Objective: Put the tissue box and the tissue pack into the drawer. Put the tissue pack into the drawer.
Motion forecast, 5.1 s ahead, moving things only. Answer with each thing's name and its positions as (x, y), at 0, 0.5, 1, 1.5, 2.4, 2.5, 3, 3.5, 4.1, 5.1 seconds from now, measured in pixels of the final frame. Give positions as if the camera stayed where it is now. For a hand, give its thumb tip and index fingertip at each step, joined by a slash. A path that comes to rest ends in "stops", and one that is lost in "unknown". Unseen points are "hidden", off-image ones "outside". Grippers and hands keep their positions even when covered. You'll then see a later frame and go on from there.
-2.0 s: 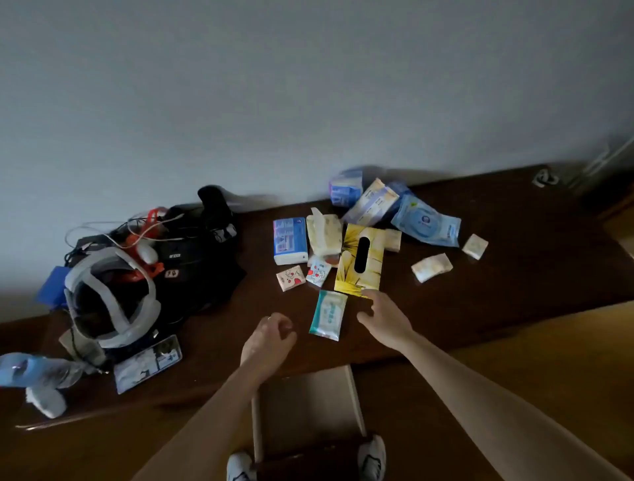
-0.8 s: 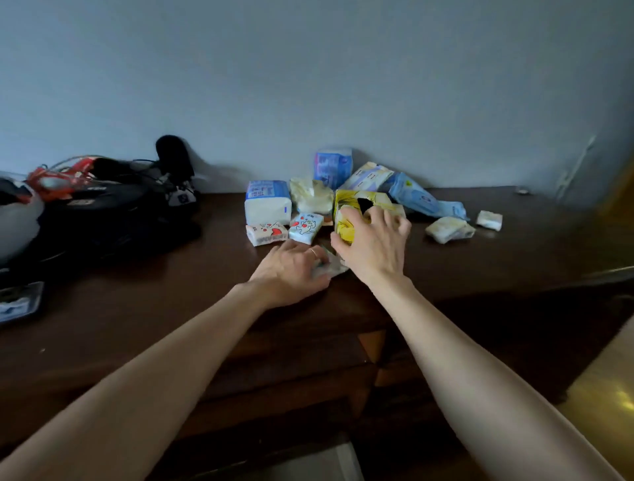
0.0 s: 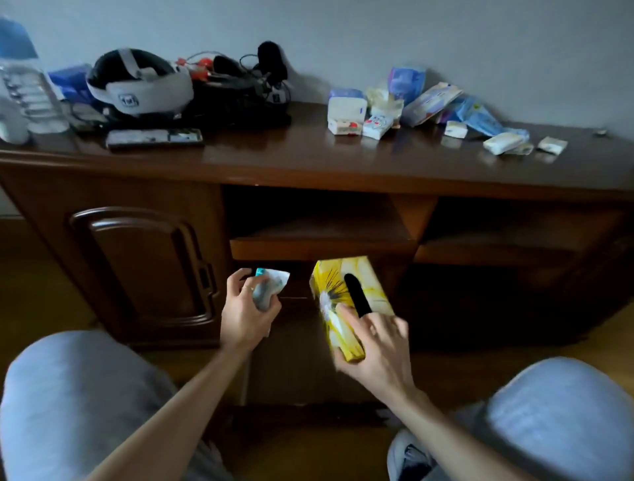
yellow tissue box: (349, 300) (299, 339) (277, 347) (269, 353) (286, 335) stops
small teal and white wipes pack: (269, 285) (252, 347) (244, 362) (238, 367) (324, 381) (310, 382) stops
white and blue cartoon pocket tissue pack: (377, 126) (377, 126) (377, 126) (377, 126) (377, 126) (377, 126) (377, 126) (377, 126) (377, 126) (360, 135)
left hand: (279, 302)/(268, 283) (261, 349)/(244, 333) (256, 362)/(232, 344) (250, 365)/(220, 349) (271, 362)/(265, 351) (274, 377)/(270, 362) (271, 390)/(267, 393) (280, 370)/(280, 364) (319, 145)/(325, 140) (346, 108)/(333, 117)
right hand: (336, 342)/(345, 304) (280, 365)/(295, 343) (286, 355)/(299, 332) (271, 383)/(295, 354) (333, 391)/(328, 381) (324, 394)/(327, 378) (316, 394)/(312, 377) (318, 372)/(315, 378) (393, 166)/(382, 165) (358, 138)/(359, 115)

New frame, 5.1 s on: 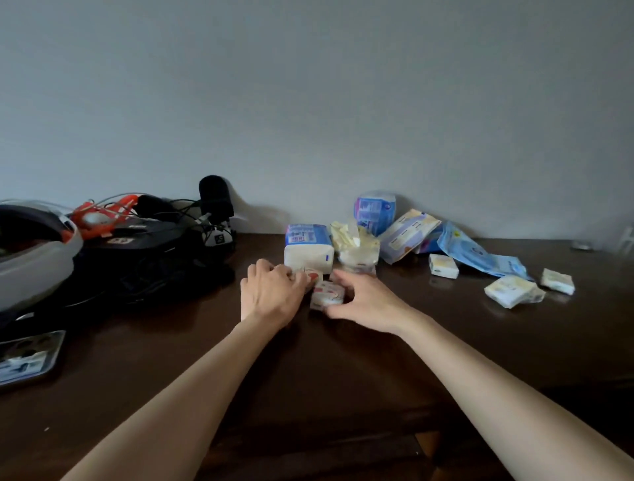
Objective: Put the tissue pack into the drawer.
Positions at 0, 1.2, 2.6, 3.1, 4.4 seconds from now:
pink cartoon pocket tissue pack: (308, 279) (271, 295) outside outside outside
white and blue cartoon pocket tissue pack: (328, 296) (278, 332) outside outside outside
opened cream soft tissue pack: (355, 245) (354, 267) outside outside outside
left hand: (306, 267)/(291, 271) (294, 337)/(264, 300) outside outside outside
right hand: (326, 310)/(325, 269) (372, 301)/(373, 298) outside outside outside

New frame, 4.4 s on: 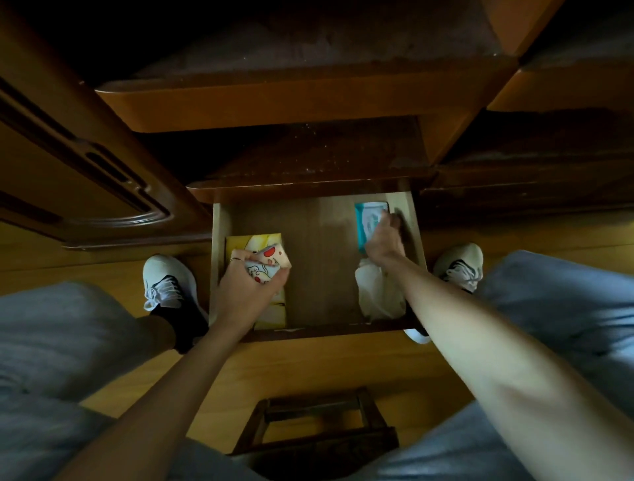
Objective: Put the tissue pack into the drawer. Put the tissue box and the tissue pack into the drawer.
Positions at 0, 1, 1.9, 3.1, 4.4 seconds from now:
white and blue cartoon pocket tissue pack: (261, 270) (266, 258) (351, 305) stops
left hand: (287, 265)/(261, 260) (262, 250)/(264, 252) (285, 309)/(279, 272) (293, 250)/(299, 231) outside
right hand: (367, 242)/(384, 210) (278, 231)/(271, 231) (356, 291)/(353, 286) (358, 255)/(344, 243) outside

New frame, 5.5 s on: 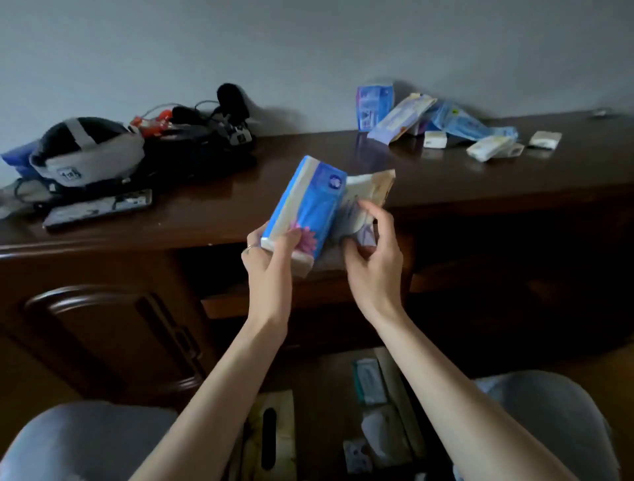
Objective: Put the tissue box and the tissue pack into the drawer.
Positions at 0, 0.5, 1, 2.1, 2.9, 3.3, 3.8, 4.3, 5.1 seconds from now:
small teal and white wipes pack: (369, 382) (369, 382) (369, 382) (369, 382) (369, 382) (369, 382) (364, 382) (344, 381) (312, 395)
blue soft tissue pack: (304, 212) (303, 414) (317, 428) (325, 463) (321, 460) stops
beige flat wipes pack: (359, 210) (328, 378) (360, 411) (369, 415) (364, 434) (350, 404) (304, 404) (298, 405) (299, 400)
left hand: (295, 230)/(285, 225) (314, 424)/(308, 427) (323, 430)/(296, 404) (344, 431)/(324, 403) (317, 448)/(328, 417) (346, 390)/(351, 403) (303, 397)/(301, 396) (295, 395)/(293, 398) (314, 400)/(310, 392)
right hand: (348, 240)/(362, 203) (321, 413)/(305, 386) (364, 402)/(358, 381) (372, 402)/(368, 381) (370, 419)/(369, 406) (365, 408)/(370, 395) (366, 388)/(375, 379) (352, 384)/(356, 384) (318, 396)/(323, 402)

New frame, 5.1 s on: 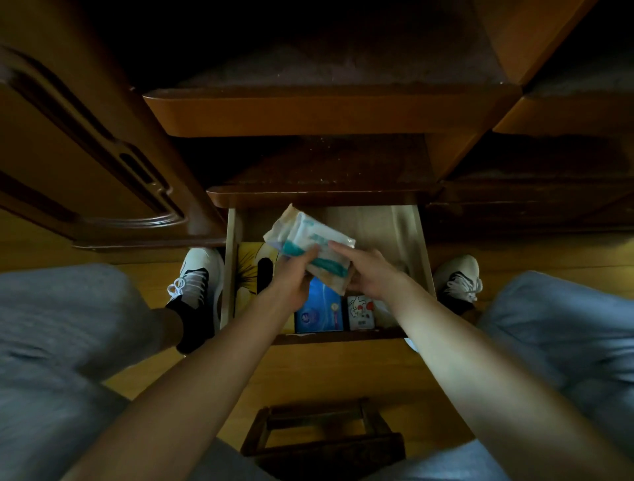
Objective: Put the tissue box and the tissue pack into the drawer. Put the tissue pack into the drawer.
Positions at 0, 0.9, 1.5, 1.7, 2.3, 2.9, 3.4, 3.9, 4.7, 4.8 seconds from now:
small teal and white wipes pack: (319, 245) (368, 246) (361, 251) (361, 254) (371, 253) stops
beige flat wipes pack: (302, 248) (352, 252) (349, 252) (343, 254) stops
left hand: (321, 250)/(316, 241) (290, 251)/(286, 241) (290, 253)/(288, 241) (290, 262)/(286, 240) (297, 258)/(294, 236) outside outside outside outside outside
right hand: (327, 247)/(330, 252) (380, 235)/(387, 214) (362, 258)/(362, 230) (367, 258)/(366, 236) (367, 253)/(367, 227) outside outside outside outside outside

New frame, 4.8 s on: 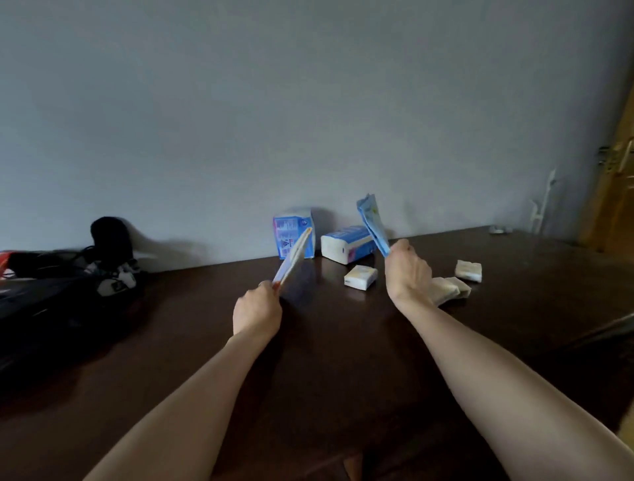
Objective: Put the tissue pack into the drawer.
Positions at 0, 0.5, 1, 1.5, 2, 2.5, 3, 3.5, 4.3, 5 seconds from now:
lavender and cream wipes pack: (293, 258) (48, 403) outside outside outside outside outside outside hidden hidden
large light blue wipes pack: (374, 225) (186, 386) outside outside outside outside outside outside outside outside
left hand: (272, 290)/(270, 294) outside/(38, 408) outside outside outside outside outside outside outside outside
right hand: (395, 254)/(400, 253) (259, 383)/(256, 395) outside outside outside outside outside outside outside outside

